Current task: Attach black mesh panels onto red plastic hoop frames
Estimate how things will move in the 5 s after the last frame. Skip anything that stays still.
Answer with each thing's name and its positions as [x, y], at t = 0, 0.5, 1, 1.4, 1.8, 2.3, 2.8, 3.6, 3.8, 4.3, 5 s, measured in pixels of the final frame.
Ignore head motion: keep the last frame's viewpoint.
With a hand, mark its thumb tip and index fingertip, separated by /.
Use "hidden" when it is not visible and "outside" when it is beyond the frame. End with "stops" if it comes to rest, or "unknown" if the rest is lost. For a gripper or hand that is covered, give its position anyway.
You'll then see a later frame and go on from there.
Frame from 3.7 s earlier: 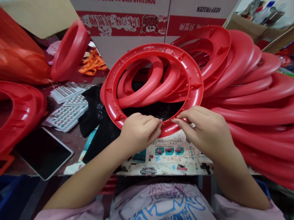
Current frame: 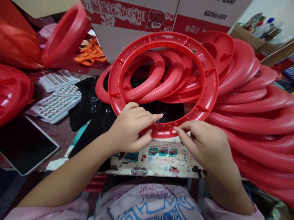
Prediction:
left hand: [154, 126]/[163, 118] [160, 125]/[157, 124] [160, 127]/[157, 125] [159, 126]/[157, 125] [156, 124]/[160, 123] [160, 126]/[146, 129] [159, 126]/[145, 129] [165, 125]/[160, 123] [162, 124]/[152, 128] [160, 125]/[151, 127] [160, 126]/[150, 129]
right hand: [178, 129]/[180, 133] [179, 130]/[178, 129] [182, 127]/[184, 133] [190, 127]/[189, 129] [187, 124]/[191, 134] [181, 126]/[183, 130] [183, 122]/[184, 126] [180, 121]/[181, 127] [182, 124]/[185, 128] [184, 119]/[189, 128] [184, 120]/[197, 135]

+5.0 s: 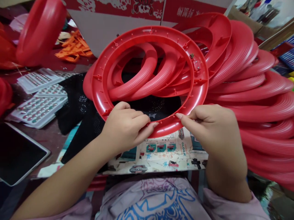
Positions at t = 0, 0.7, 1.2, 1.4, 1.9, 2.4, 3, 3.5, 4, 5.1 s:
red plastic hoop frame: [150, 82] [148, 82] [145, 85] [145, 84] [145, 84] [143, 83] [143, 89] [148, 87] [154, 79] [158, 74]
left hand: [155, 123]/[145, 127] [151, 123]/[158, 119] [147, 124]/[164, 119] [147, 125]/[166, 119] [149, 127]/[167, 121] [158, 126]/[157, 120] [149, 127]/[142, 133] [150, 129]/[144, 128] [152, 117]/[154, 116] [158, 126]/[151, 122]
right hand: [179, 114]/[193, 129] [179, 115]/[192, 130] [178, 115]/[186, 127] [175, 116]/[186, 129] [176, 117]/[188, 132] [171, 117]/[183, 132] [177, 116]/[175, 121] [177, 116]/[179, 126] [166, 115]/[168, 125] [176, 116]/[178, 111]

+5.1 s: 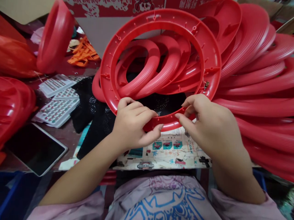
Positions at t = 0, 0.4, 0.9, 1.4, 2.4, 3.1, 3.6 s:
red plastic hoop frame: [161, 71] [158, 76] [157, 77] [160, 73] [151, 81] [150, 80] [147, 82]
left hand: [162, 123]/[155, 119] [160, 116]/[148, 122] [161, 118]/[147, 122] [161, 119]/[159, 110] [157, 117]/[155, 119] [155, 119]/[167, 114] [153, 118]/[162, 116]
right hand: [180, 113]/[183, 107] [183, 119]/[179, 114] [188, 109]/[186, 103] [184, 110]/[180, 106] [185, 107]/[177, 105] [184, 107]/[178, 101] [175, 123]/[165, 111]

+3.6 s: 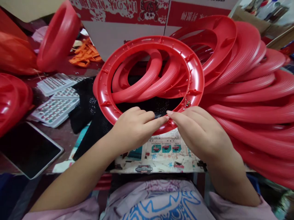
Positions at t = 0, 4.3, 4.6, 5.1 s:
red plastic hoop frame: [151, 86] [207, 201] stops
left hand: [155, 121]/[163, 120] outside unknown

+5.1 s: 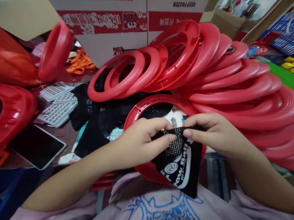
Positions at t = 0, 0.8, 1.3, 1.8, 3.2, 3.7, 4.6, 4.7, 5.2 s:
red plastic hoop frame: [164, 139] [164, 146] [162, 148] [163, 148] [163, 147] [163, 145] [162, 146] stops
black mesh panel with white logo: [180, 159] [165, 135] [164, 134] [165, 135] [167, 134] stops
left hand: [174, 137]/[173, 141] [153, 113]/[150, 116] [151, 108]/[149, 113] [151, 108]/[147, 113] [154, 113]/[160, 108] [154, 116]/[162, 106] [161, 106]/[163, 103] [161, 105]/[163, 106] [161, 109]/[161, 112]
right hand: [179, 135]/[180, 136] [164, 117]/[153, 117] [164, 117]/[152, 111] [164, 117]/[152, 110] [168, 111]/[162, 109] [172, 107]/[170, 107] [172, 108]/[166, 110] [170, 110]/[165, 112] [171, 111]/[164, 114]

